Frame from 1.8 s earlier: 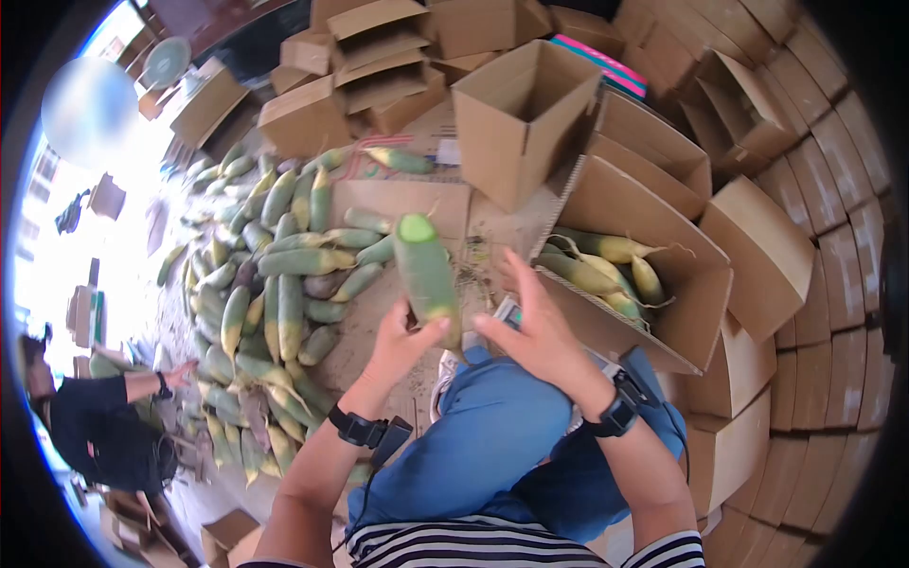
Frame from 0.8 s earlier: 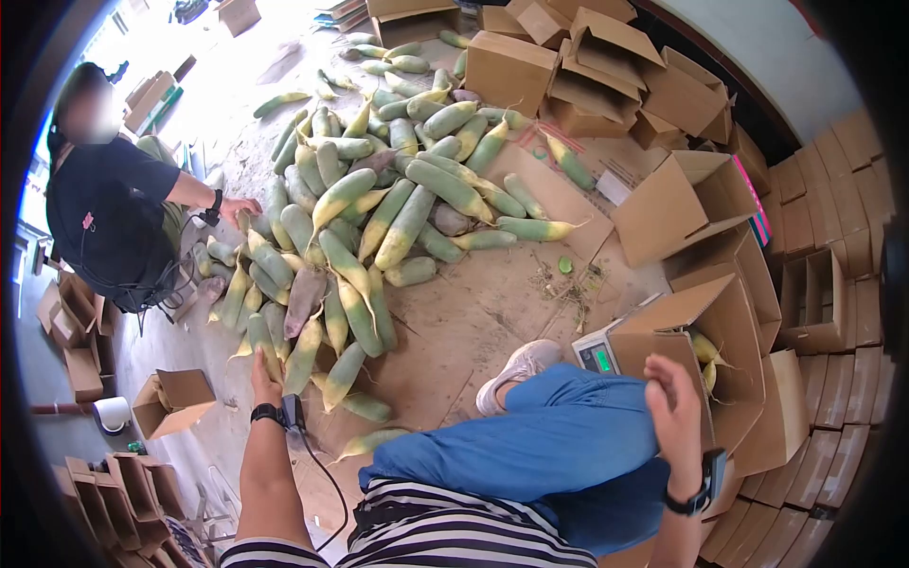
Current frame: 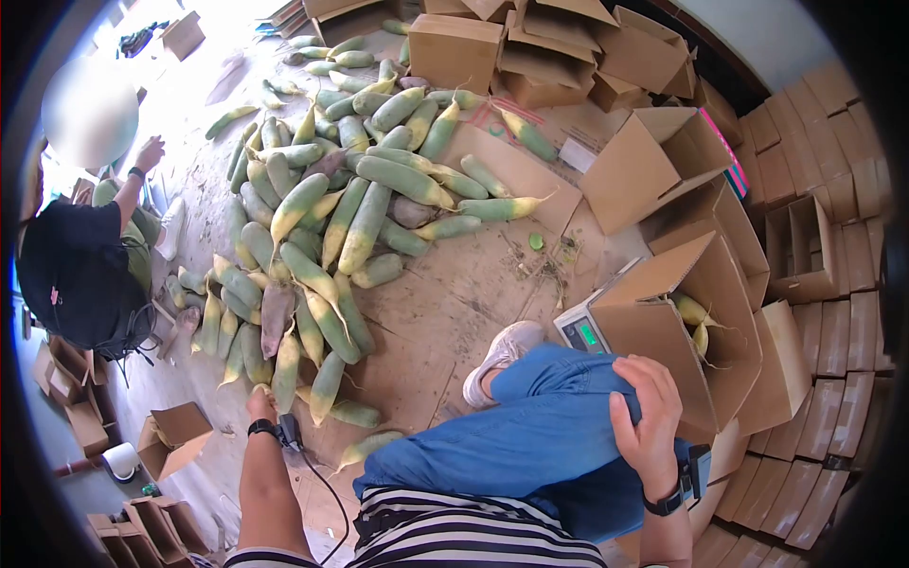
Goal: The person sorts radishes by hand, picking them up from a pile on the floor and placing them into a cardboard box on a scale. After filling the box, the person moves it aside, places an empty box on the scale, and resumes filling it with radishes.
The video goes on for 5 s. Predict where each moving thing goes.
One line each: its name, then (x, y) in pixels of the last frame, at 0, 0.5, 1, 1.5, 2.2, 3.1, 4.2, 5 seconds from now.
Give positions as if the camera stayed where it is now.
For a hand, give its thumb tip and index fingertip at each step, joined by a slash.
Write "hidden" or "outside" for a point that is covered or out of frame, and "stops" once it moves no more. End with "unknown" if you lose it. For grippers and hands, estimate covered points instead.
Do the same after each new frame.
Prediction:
yellow-green radish with long root: (328, 325) (324, 314) (403, 321) (797, 356) (624, 273) stops
open cardboard box: (679, 334) (679, 334) (679, 334) (679, 334) (679, 334) (679, 334) (663, 300) (607, 536)
left hand: (260, 380)/(266, 386) (345, 334)/(321, 333) (392, 314)/(396, 317) (717, 393)/(750, 328) (656, 430)/(680, 388) (647, 410)/(672, 376) (664, 257)/(657, 245) (666, 496)/(664, 484)
right hand: (618, 396)/(622, 369) (623, 399)/(628, 371) (629, 397)/(639, 370) (770, 361)/(776, 328) (752, 338)/(755, 333) (748, 329)/(744, 322) (734, 387)/(727, 392) outside

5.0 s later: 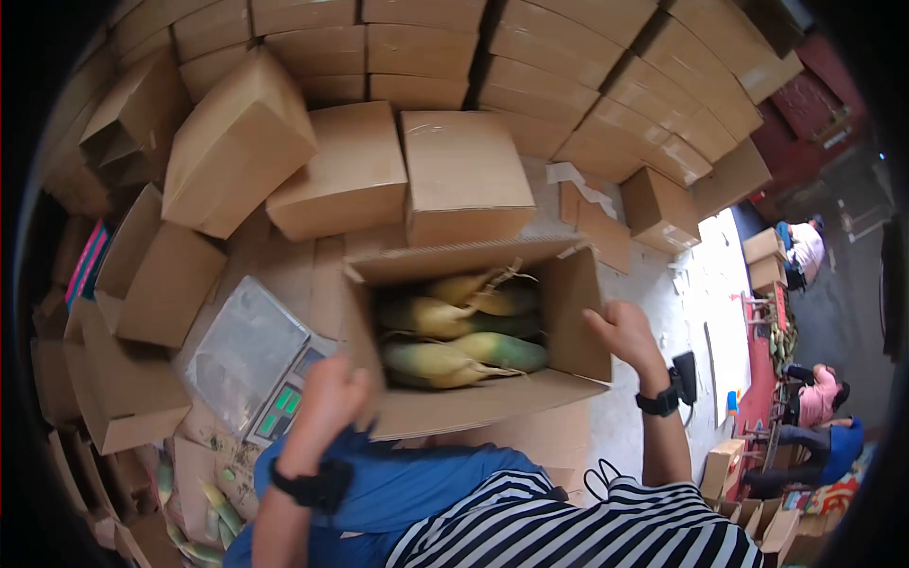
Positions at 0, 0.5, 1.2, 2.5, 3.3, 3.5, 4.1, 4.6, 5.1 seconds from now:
open cardboard box: (476, 338) (588, 375) (542, 374) stops
open cardboard box: (463, 176) (463, 176) (458, 173) (192, 312) (188, 323) stops
left hand: (362, 374)/(350, 377) (444, 383)/(434, 379) (227, 562)/(228, 565) outside outside outside outside outside outside
right hand: (585, 314)/(604, 326) (661, 356)/(664, 361) (525, 201)/(529, 200) (249, 336)/(245, 309) (225, 467)/(216, 458) (231, 443)/(233, 425) (227, 426)/(240, 410) (228, 412)/(241, 395) (228, 433)/(241, 417)

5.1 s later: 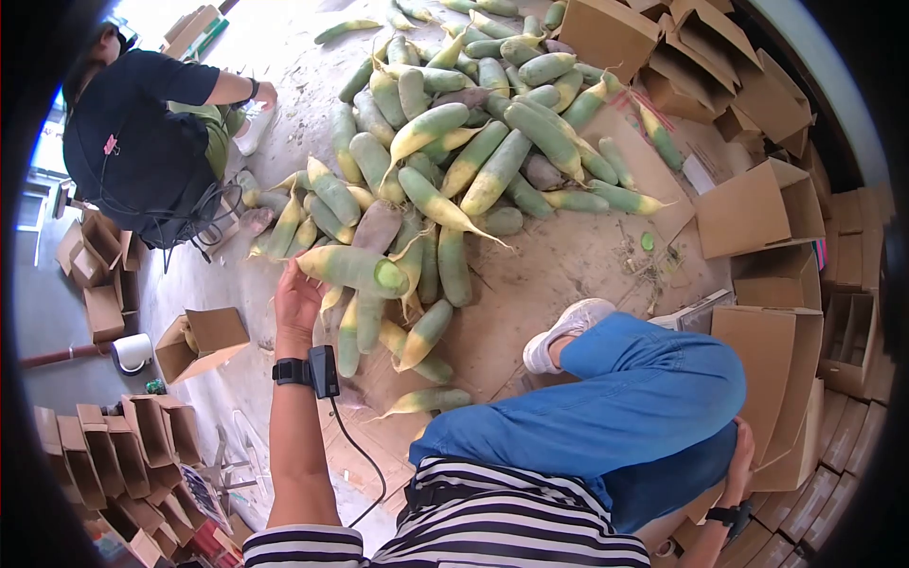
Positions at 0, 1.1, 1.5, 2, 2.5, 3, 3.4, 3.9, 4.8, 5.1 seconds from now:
small green radish with cut top: (354, 270) (474, 414) (474, 414) hidden hidden hidden hidden hidden hidden hidden
large thick green radish: (544, 138) (544, 138) (544, 138) (544, 138) (572, 198) (776, 325) (819, 428) (778, 390) hidden hidden
left hand: (288, 260)/(303, 252) (363, 110)/(353, 110) (373, 122)/(374, 118) (522, 131)/(542, 114) (538, 199)/(563, 169) (760, 333)/(786, 330) (819, 421)/(839, 416) (780, 362)/(792, 359) (754, 400)/(756, 396) (762, 402)/(763, 398)
right hand: (745, 423)/(733, 419) (740, 457)/(731, 458) (743, 447)/(731, 449) (742, 484)/(738, 479) (744, 491)/(741, 485) (774, 430)/(818, 405) (784, 445)/(827, 433) (772, 409)/(793, 392) (788, 398)/(796, 380) (806, 429)/(819, 410)

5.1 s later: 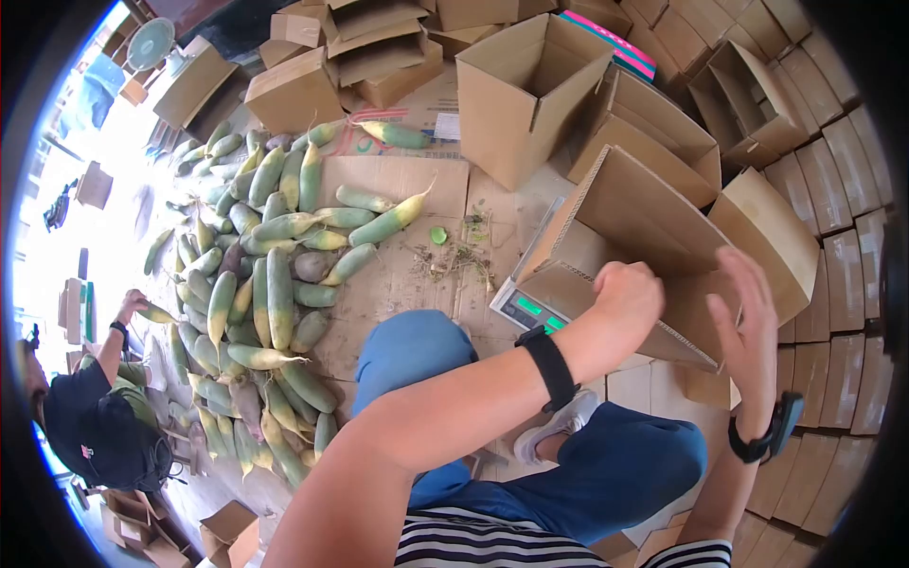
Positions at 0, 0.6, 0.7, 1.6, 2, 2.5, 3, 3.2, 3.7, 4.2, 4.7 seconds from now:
open cardboard box: (625, 256) (642, 263) stops
tapered green and yellow radish: (259, 356) (259, 356) (259, 356) (259, 356) (259, 356) (259, 356) (259, 356) (259, 356) (260, 357) (302, 362) (636, 337)
left hand: (632, 306)/(632, 298) (733, 379)/(739, 263) unknown
right hand: (716, 302)/(719, 260) (741, 394)/(754, 358) unknown

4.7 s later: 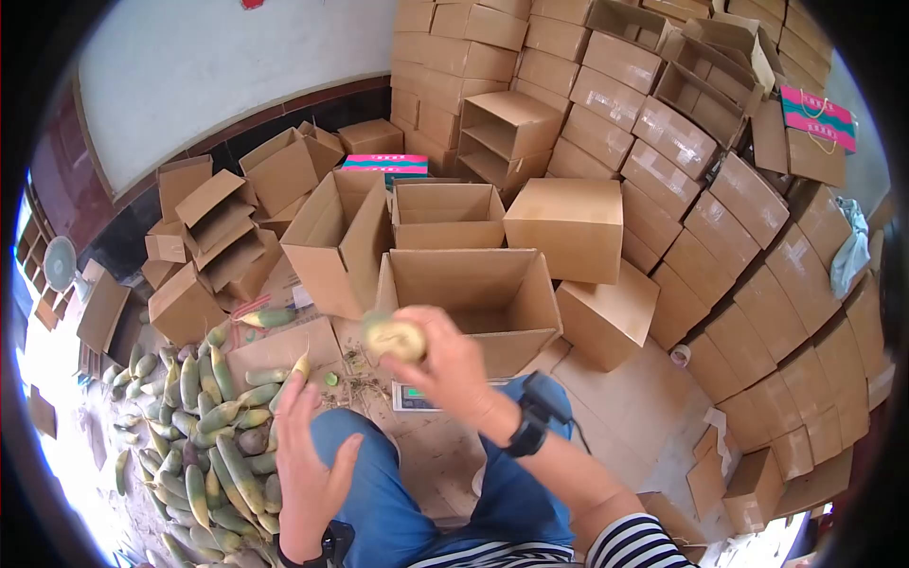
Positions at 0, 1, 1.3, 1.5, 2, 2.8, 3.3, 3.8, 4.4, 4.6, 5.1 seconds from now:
left hand: (357, 442)/(314, 393) (381, 428)/(358, 403) (382, 429)/(360, 406) (383, 429)/(363, 405) (343, 417)/(323, 398) (316, 513)/(308, 509) (490, 509)/(483, 496) (533, 487)/(534, 469) (450, 503)/(449, 481) (414, 518)/(414, 494) (361, 425)/(359, 409)
right hand: (389, 358)/(402, 318) (482, 318)/(484, 318) (457, 319)/(454, 313) (441, 350)/(434, 345) (448, 385)/(450, 380) (443, 394)/(446, 385) (447, 390)/(451, 382) (451, 392)/(454, 383) (449, 393)/(450, 383) (448, 393)/(447, 384) (455, 392)/(457, 383)

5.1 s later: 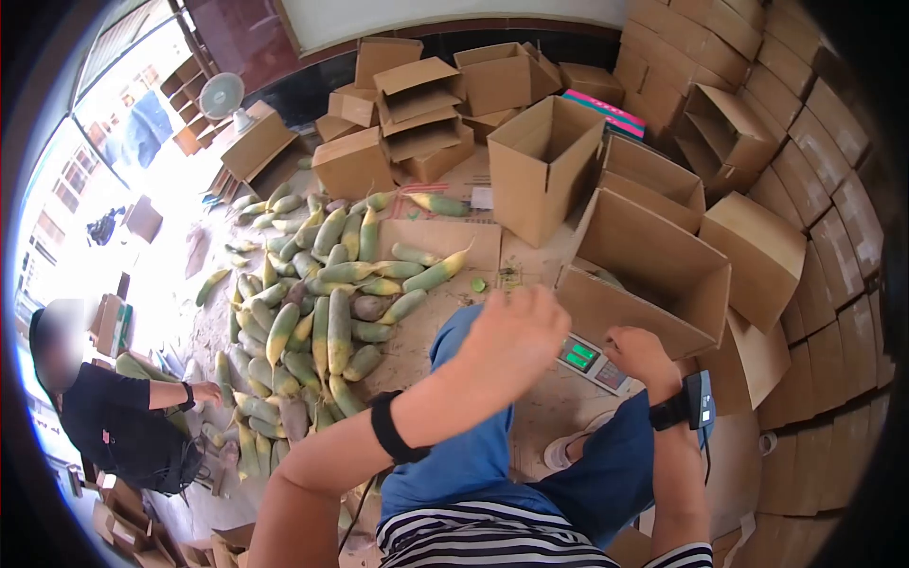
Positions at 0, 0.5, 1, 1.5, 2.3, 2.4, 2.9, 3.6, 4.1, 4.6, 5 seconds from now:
purple radish: (294, 419) (294, 419) (294, 419) (292, 414) (306, 414) (296, 401) (427, 285) (628, 260) (605, 280) hidden hidden
left hand: (537, 334)/(544, 318) (525, 351)/(511, 301) (394, 432)/(385, 418) (300, 413)/(273, 395) (318, 426)/(294, 400) (313, 412)/(282, 387) (353, 300)/(348, 251) (525, 361)/(519, 303) (521, 357)/(516, 302) (399, 367)/(387, 346) (329, 434)/(325, 431)
right hand: (606, 351)/(612, 344) (604, 354)/(609, 345) (533, 337)/(532, 303) (461, 356)/(453, 324) (452, 356)/(446, 323) (448, 357)/(442, 325) (477, 359)/(504, 259) (637, 279)/(650, 254) (630, 295)/(628, 280) (490, 365)/(473, 329) (444, 372)/(435, 340)

